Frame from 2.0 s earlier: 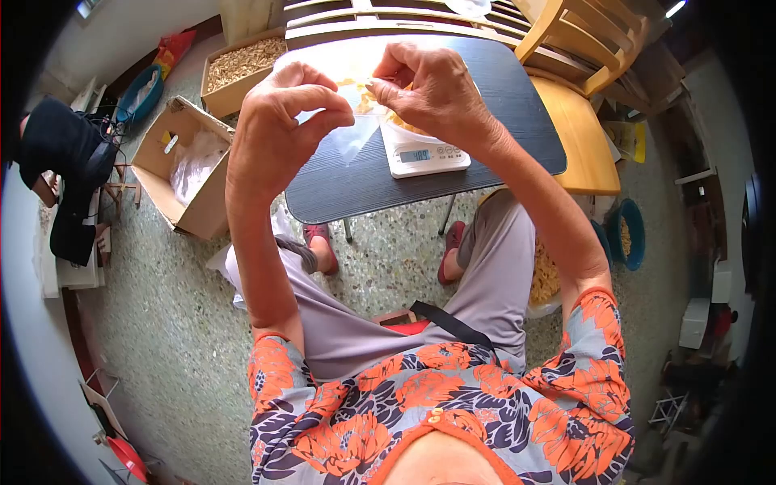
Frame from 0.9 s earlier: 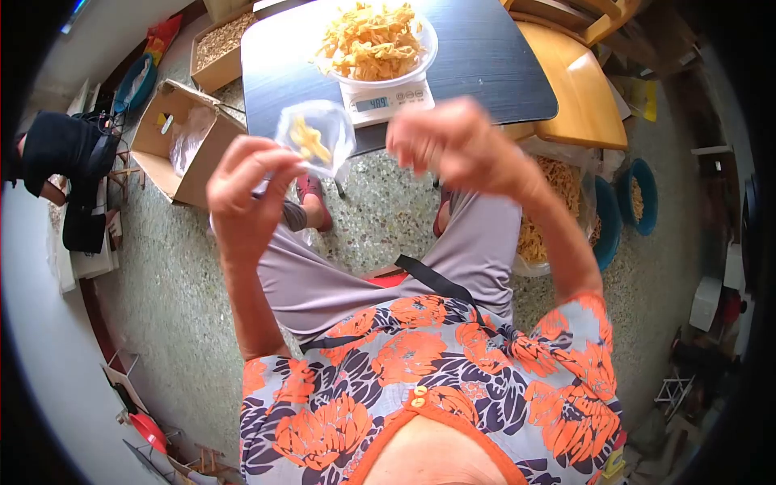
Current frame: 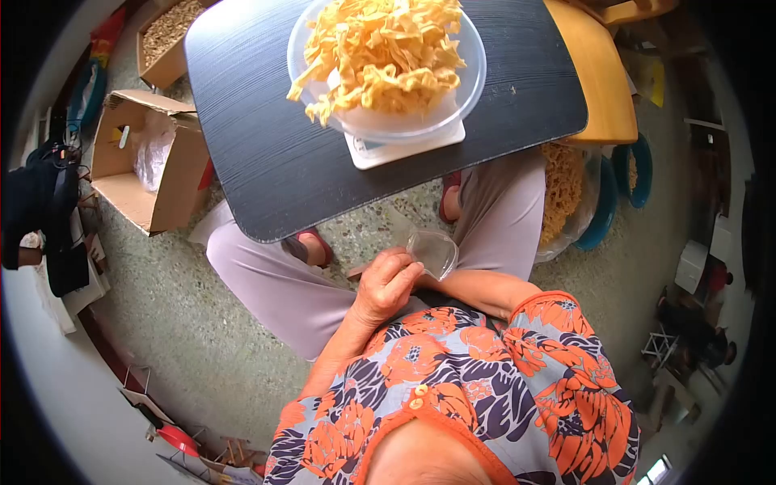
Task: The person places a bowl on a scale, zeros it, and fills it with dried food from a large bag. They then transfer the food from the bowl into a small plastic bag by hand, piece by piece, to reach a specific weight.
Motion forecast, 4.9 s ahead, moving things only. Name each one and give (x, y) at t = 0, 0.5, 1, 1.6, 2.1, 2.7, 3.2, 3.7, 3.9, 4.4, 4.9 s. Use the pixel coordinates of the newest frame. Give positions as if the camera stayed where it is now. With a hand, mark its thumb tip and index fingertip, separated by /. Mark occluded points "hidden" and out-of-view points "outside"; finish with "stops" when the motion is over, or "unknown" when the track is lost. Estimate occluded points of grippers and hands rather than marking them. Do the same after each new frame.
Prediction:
small clear plastic bag: (422, 249) (427, 219) (422, 250) (424, 290) (354, 279) (276, 229) (262, 207) (267, 207) (277, 206) (273, 191) (303, 204)
left hand: (414, 275)/(419, 265) (408, 246)/(417, 235) (408, 270)/(418, 269) (395, 312)/(398, 320) (347, 323)/(345, 331) (268, 272)/(254, 268) (264, 233)/(246, 229) (266, 232)/(253, 228) (272, 227)/(259, 224) (279, 212)/(265, 205) (309, 180)/(300, 172)
right hand: (401, 286)/(408, 282) (383, 275)/(389, 273) (409, 276)/(415, 267) (450, 221)/(454, 214) (385, 221)/(395, 210) (299, 135)/(312, 129) (422, 33)/(427, 26) (408, 50)/(398, 16) (423, 37)/(418, 17) outside outside

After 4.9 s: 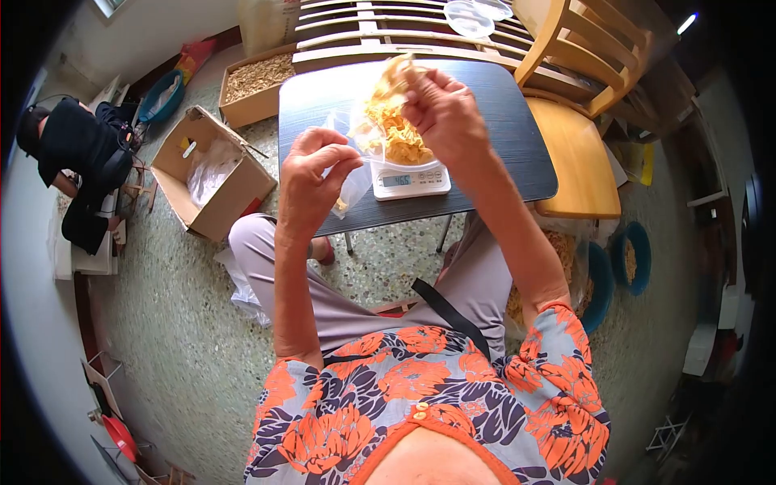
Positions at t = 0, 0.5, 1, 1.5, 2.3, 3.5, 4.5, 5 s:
small clear plastic bag: (350, 172) (343, 159) (335, 154) (342, 155) (334, 156) (346, 153) (339, 155) (332, 158)
clump of dried yellow food strips: (393, 80) (348, 150) hidden hidden hidden hidden hidden hidden
clump of dried yellow food strips: hidden hidden hidden hidden hidden (430, 88) (343, 150) hidden
left hand: (357, 161)/(355, 154) (350, 168)/(344, 158) (340, 170)/(332, 159) (342, 173)/(337, 163) (352, 178)/(347, 166) (349, 173)/(345, 164) (355, 173)/(349, 163) (336, 175)/(330, 167)
right hand: (414, 70)/(407, 77) (347, 141)/(335, 133) (420, 109)/(422, 94) (424, 125)/(426, 124) (367, 159)/(337, 153) (431, 92)/(432, 88) (362, 142)/(356, 139) (412, 95)/(399, 91)

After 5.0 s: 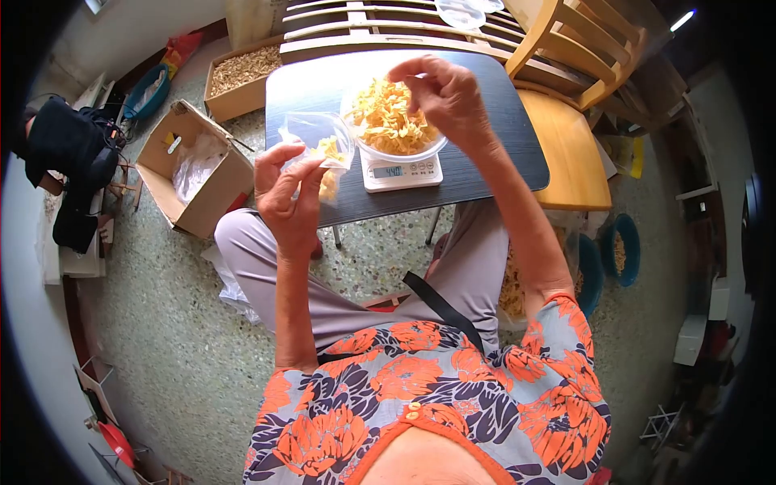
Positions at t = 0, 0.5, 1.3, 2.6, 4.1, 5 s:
right hand: (405, 84)/(392, 79) (368, 114)/(353, 96) (424, 60)/(419, 67) (416, 101)/(422, 90) (346, 130)/(332, 122) (422, 90)/(423, 92)

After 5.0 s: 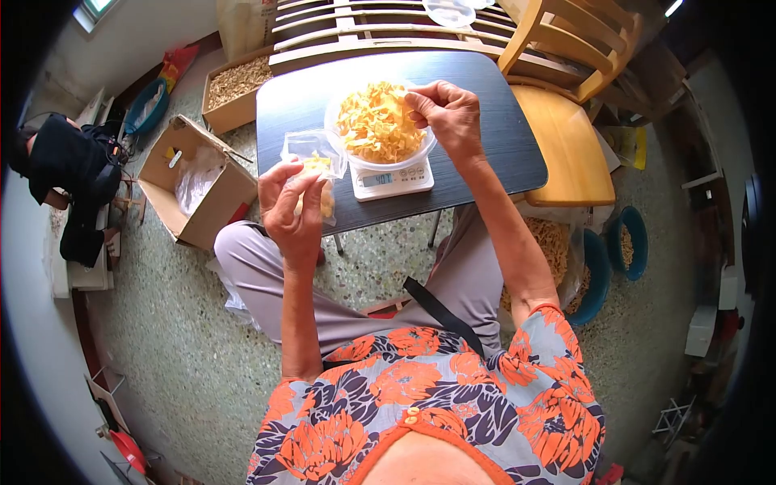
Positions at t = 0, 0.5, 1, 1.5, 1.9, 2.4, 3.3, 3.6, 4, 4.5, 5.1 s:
small clear plastic bag: (314, 169) (318, 166) (312, 166) (312, 166) (315, 170) (310, 175) (308, 168) (311, 165) (316, 165) (308, 174) (300, 187)
clump of dried yellow food strips: (400, 102) (404, 88) (421, 69) (406, 87) (307, 144) hidden hidden hidden hidden hidden hidden
clump of dried yellow food strips: hidden hidden hidden hidden hidden hidden hidden (416, 86) (408, 92) (311, 162) hidden
left hand: (323, 181)/(316, 173) (326, 178)/(319, 170) (321, 178)/(313, 169) (326, 173)/(320, 164) (334, 182)/(325, 172) (319, 180)/(311, 172) (314, 184)/(308, 177) (316, 181)/(311, 175) (326, 178)/(321, 169) (321, 183)/(314, 176) (286, 204)/(277, 185)
right hand: (405, 96)/(407, 97) (423, 79)/(421, 84) (432, 62)/(420, 68) (413, 80)/(395, 91) (315, 136)/(327, 136) (317, 154)/(299, 154) (398, 118)/(395, 109) (412, 89)/(414, 90) (413, 79)/(405, 84) (320, 159)/(303, 143) (313, 194)/(303, 191)

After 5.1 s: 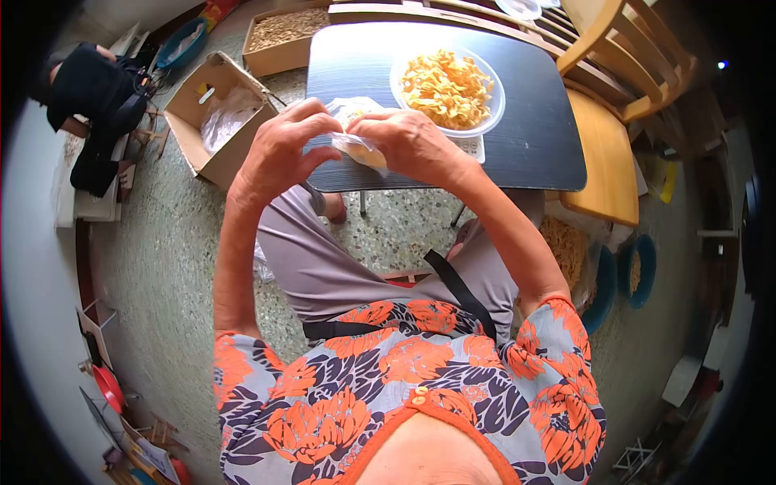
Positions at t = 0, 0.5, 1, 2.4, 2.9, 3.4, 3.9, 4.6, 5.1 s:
small clear plastic bag: (358, 133) (351, 152) (350, 160) (377, 127) (378, 127) (371, 131) (375, 132) stops
clump of dried yellow food strips: hidden hidden hidden (454, 64) (498, 51) (367, 120) hidden hidden hidden
clump of dried yellow food strips: hidden hidden hidden hidden hidden hidden hidden (456, 81) (474, 63)
left hand: (339, 148)/(335, 125) (325, 156)/(322, 148) (351, 170)/(352, 165) (376, 142)/(375, 127) (376, 143)/(378, 129) (379, 148)/(379, 135) (377, 149)/(376, 138) (378, 147)/(379, 136) (385, 146)/(385, 135)
right hand: (369, 143)/(358, 138) (374, 141)/(357, 133) (355, 199)/(341, 169) (463, 74)/(459, 64) (507, 50)/(500, 50) (380, 124)/(384, 124) (424, 105)/(407, 102) (460, 83)/(461, 79) (475, 68)/(470, 72)

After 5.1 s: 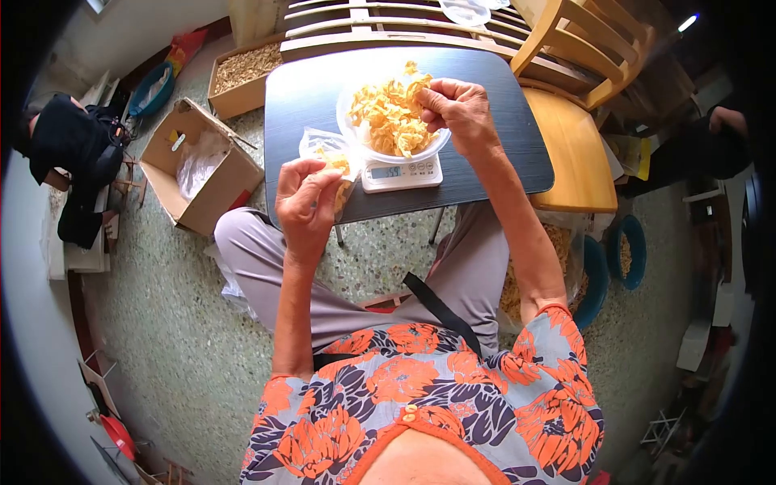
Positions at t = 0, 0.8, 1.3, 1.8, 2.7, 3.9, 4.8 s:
small clear plastic bag: (330, 166) (316, 173) (314, 173) (313, 161) (322, 165) (310, 173) (319, 169)
clump of dried yellow food strips: (416, 85) (318, 166) hidden hidden hidden hidden hidden
left hand: (339, 182)/(337, 172) (325, 190)/(323, 182) (326, 190)/(324, 183) (316, 169)/(310, 162) (330, 183)/(323, 176) (326, 198)/(324, 188) (327, 189)/(324, 181)
right hand: (417, 89)/(413, 94) (344, 172)/(323, 157) (327, 206)/(328, 185) (417, 112)/(409, 103) (424, 94)/(419, 92) (328, 187)/(327, 181) (375, 124)/(383, 108)

